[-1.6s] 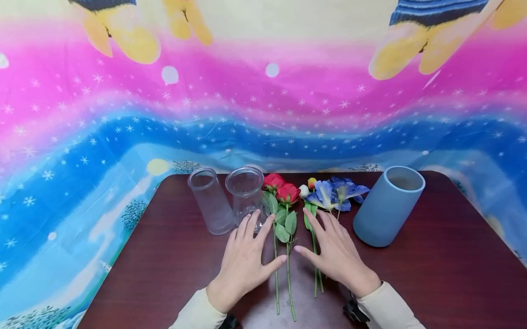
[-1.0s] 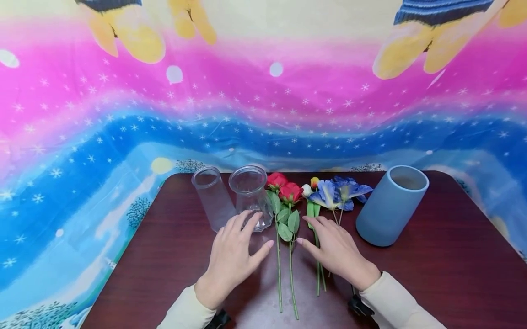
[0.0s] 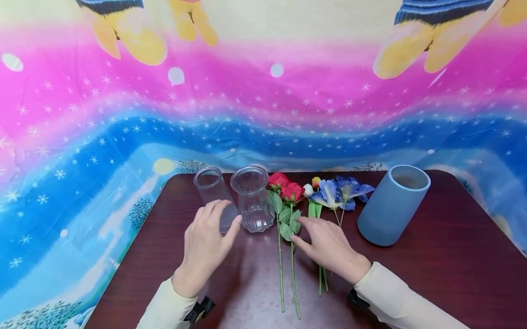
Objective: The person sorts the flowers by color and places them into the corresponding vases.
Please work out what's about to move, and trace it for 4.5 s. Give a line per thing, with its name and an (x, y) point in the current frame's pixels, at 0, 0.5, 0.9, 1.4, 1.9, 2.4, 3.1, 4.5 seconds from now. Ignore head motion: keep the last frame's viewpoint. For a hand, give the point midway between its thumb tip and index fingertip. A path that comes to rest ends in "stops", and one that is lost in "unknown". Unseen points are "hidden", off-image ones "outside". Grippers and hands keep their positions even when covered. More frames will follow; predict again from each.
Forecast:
left hand: (237, 211) (214, 193) (203, 184) (197, 176) (197, 175) (197, 179) stops
right hand: (296, 229) (292, 230) (289, 232) (285, 237) (284, 243) (286, 248) (282, 252) (293, 238)

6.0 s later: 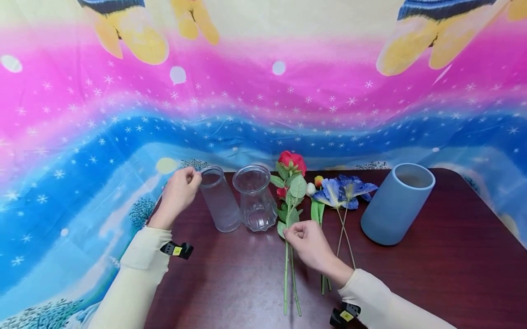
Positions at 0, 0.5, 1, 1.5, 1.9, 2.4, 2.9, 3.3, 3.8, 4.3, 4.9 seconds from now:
red rose with leafy stem: (291, 196) (301, 185) (316, 175) (332, 169) (356, 171) (360, 164) (359, 150) (350, 142) (324, 126) (295, 113) (271, 115)
right hand: (290, 239) (292, 228) (295, 216) (297, 208) (296, 202) (290, 190) (284, 176) (276, 169) (259, 155) (243, 152) (233, 155)

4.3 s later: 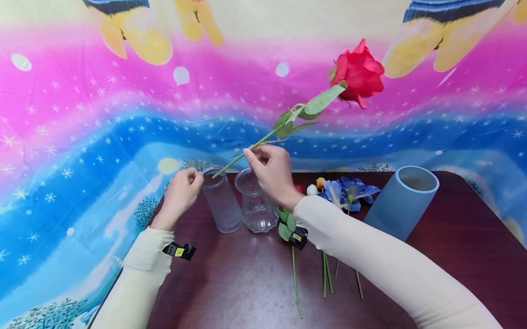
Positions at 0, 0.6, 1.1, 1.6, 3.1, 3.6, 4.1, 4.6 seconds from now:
red rose with leafy stem: (298, 114) (274, 116) (255, 116) (243, 120) (231, 127) (229, 132) (219, 139) (220, 139)
right hand: (246, 153) (235, 156) (228, 161) (222, 169) (221, 174) (224, 178) (226, 178) (238, 177)

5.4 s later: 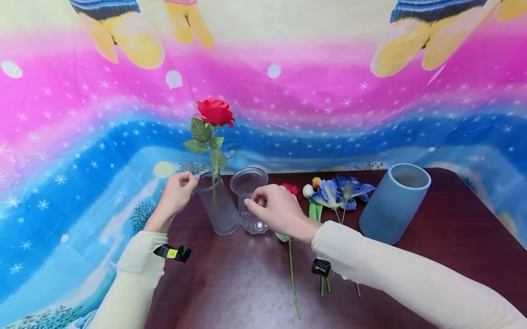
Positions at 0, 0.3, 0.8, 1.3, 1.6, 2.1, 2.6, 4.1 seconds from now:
red rose with leafy stem: (289, 238) (289, 238) (289, 238) (289, 238) (289, 238) (289, 238) (286, 224) (289, 213)
right hand: (249, 206) (260, 211) (275, 216) (288, 231) (295, 245) (296, 256) (294, 255) (297, 244)

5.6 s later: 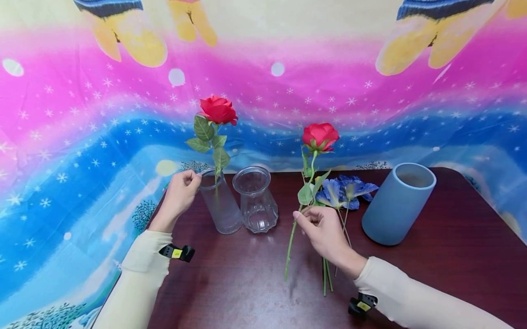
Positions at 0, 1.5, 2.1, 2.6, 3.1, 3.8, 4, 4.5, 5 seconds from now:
red rose with leafy stem: (310, 185) (333, 165) (335, 161) (332, 152) (321, 145) (300, 133) (291, 128) (272, 127) (254, 130)
right hand: (299, 221) (295, 199) (288, 189) (282, 180) (271, 173) (256, 161) (252, 160) (240, 157) (234, 165)

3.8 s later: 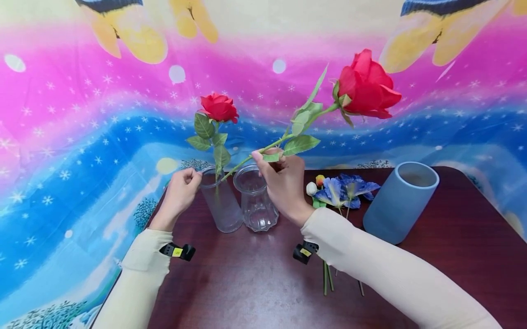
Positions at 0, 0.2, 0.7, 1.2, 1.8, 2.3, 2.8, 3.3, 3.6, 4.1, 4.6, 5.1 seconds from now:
red rose with leafy stem: (301, 131) (293, 126) (273, 125) (255, 128) (231, 131) (221, 136) (216, 139) (211, 145) (209, 149) (211, 150) (216, 159) (217, 159)
right hand: (257, 160) (252, 158) (241, 156) (235, 163) (226, 169) (218, 175) (216, 178) (214, 185) (214, 188) (210, 187) (211, 185) (214, 186)

